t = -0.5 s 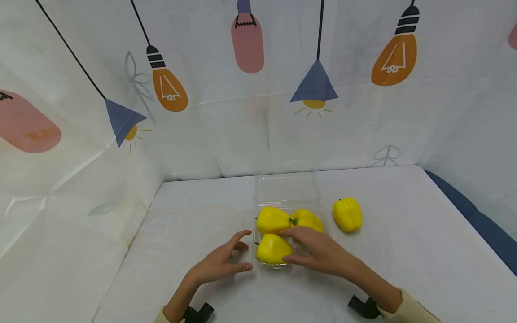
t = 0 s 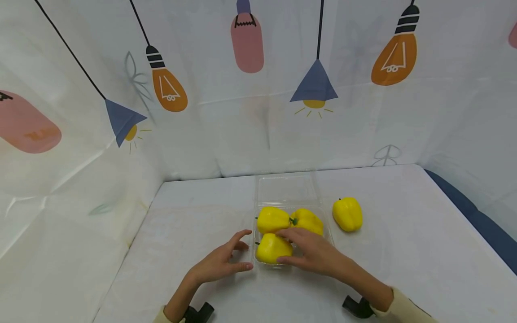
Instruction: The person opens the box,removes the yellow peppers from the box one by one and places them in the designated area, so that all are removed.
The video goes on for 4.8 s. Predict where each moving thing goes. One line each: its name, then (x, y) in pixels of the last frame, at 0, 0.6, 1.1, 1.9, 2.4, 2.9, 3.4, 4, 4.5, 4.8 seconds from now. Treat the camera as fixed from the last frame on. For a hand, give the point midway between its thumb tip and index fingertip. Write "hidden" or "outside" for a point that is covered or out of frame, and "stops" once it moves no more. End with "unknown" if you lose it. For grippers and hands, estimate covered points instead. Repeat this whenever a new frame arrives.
right hand: (277, 252) (275, 251) (273, 250) (272, 251) (273, 249) (274, 248) (275, 247) (275, 246) (278, 241) (282, 237)

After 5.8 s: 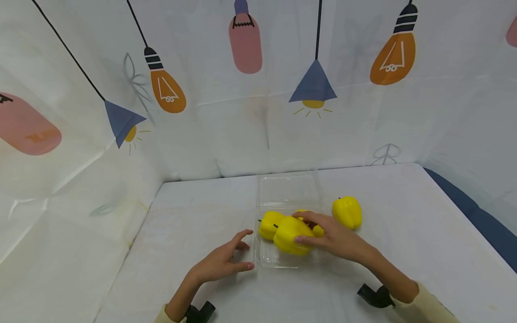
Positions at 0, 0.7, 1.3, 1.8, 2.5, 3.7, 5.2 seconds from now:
yellow bell pepper: (293, 236) (318, 221) (336, 212) (351, 207) (371, 197) (376, 203) (376, 209)
right hand: (296, 231) (323, 216) (342, 207) (359, 201) (381, 193) (387, 200) (388, 209)

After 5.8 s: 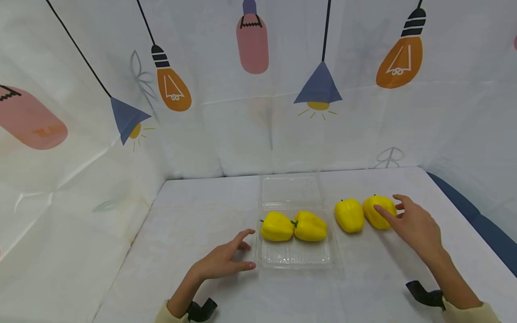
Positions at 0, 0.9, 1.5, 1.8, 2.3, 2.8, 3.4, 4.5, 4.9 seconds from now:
right hand: (391, 207) (367, 207) (349, 211) (340, 215) (328, 221) (318, 227) (310, 229) stops

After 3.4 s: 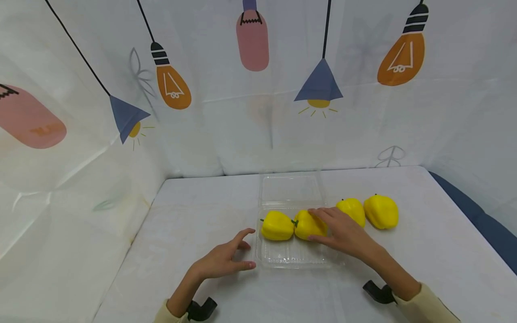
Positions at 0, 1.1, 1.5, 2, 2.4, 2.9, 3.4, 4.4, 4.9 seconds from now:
yellow bell pepper: (311, 225) (313, 227) (313, 225) (317, 223) (324, 223) (333, 223) (343, 223) (358, 229) (361, 233)
right hand: (311, 228) (310, 230) (311, 229) (315, 228) (322, 227) (333, 226) (342, 226) (358, 226) (362, 230)

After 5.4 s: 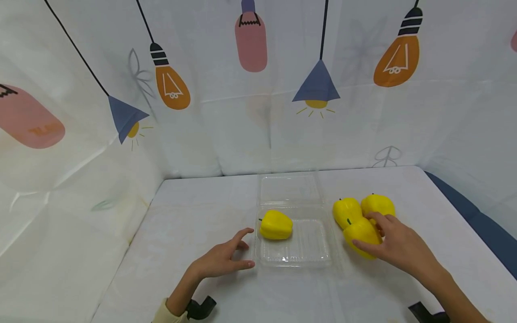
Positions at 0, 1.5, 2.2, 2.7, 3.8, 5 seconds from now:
yellow bell pepper: (362, 238) (359, 246) stops
right hand: (364, 234) (362, 242) (362, 242) (365, 233) (333, 224) (299, 228)

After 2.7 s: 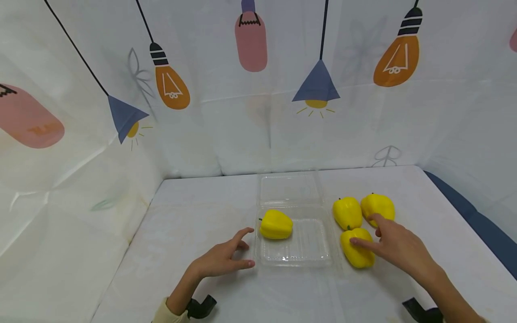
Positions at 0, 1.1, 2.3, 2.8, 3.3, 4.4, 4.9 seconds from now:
right hand: (365, 233) (333, 224) (299, 228) (291, 226) (283, 225) (274, 225) (276, 228)

